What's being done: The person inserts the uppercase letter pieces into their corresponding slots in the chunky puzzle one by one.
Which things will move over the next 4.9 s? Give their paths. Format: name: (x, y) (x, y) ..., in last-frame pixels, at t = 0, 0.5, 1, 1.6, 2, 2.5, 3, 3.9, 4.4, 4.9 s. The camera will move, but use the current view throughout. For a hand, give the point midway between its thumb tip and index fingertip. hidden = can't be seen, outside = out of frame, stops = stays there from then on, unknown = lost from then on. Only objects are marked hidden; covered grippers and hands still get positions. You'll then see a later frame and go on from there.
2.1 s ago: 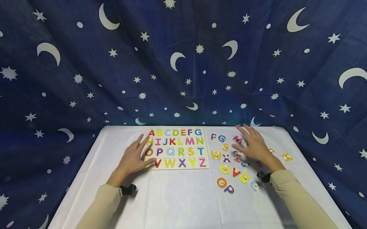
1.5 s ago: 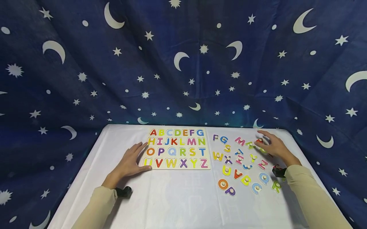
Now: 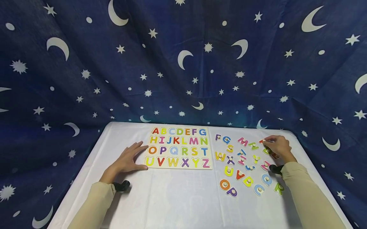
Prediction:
red letter A piece: (263, 141) (256, 135) (227, 130) (193, 129) (172, 126) (156, 130) stops
right hand: (268, 142) (260, 135) (230, 130) (194, 128) (173, 126) (159, 129) (155, 131) (159, 127) (180, 129) (222, 141)

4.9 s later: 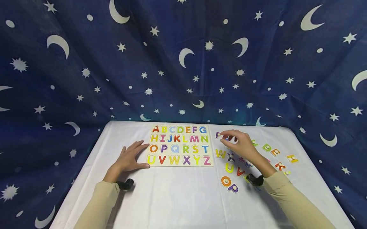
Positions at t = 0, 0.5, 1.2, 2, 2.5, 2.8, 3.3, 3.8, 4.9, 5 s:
yellow letter B piece: (248, 178) (248, 178) (249, 177) (250, 175) (238, 153) (224, 142) (199, 127) (177, 122) (164, 129) (164, 129)
right hand: (223, 139) (250, 166) (252, 178) (253, 175) (241, 154) (226, 142) (201, 127) (179, 122) (164, 129) (164, 129)

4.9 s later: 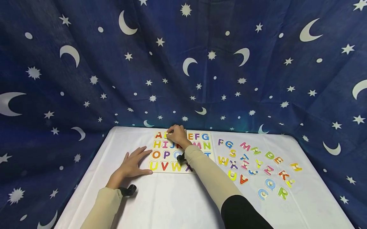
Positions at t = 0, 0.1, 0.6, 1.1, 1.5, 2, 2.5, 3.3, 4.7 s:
right hand: (167, 135) (167, 135) (167, 135) (166, 135) (171, 132) (191, 132) (213, 135) (253, 150) (266, 193)

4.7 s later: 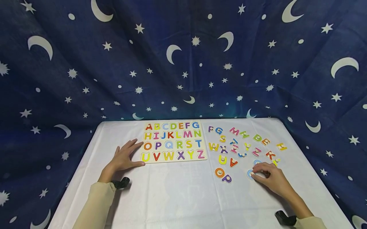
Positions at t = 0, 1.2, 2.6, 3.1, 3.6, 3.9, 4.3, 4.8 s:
light blue letter C piece: (251, 174) (237, 145) (171, 122) (165, 126) stops
right hand: (254, 175) (240, 145) (173, 122) (167, 126) (166, 128) (165, 127) (165, 128) (168, 125)

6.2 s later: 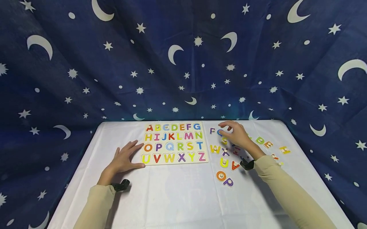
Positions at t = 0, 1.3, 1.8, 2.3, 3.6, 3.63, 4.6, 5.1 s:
green letter D piece: (260, 141) (260, 141) (260, 141) (260, 141) (258, 136) (258, 135) (205, 122) (181, 123)
right hand: (220, 130) (260, 139) (273, 142) (274, 141) (263, 136) (262, 135) (207, 122) (184, 123)

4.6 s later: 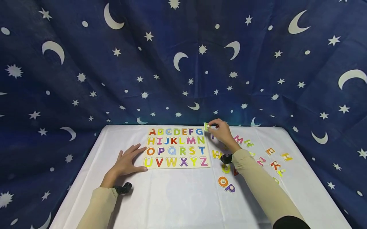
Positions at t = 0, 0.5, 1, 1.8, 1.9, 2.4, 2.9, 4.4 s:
green letter D piece: (207, 127) (184, 127) (177, 132) stops
right hand: (209, 127) (186, 128) (179, 132) (178, 132) (178, 132) (177, 131) (189, 126) (272, 147)

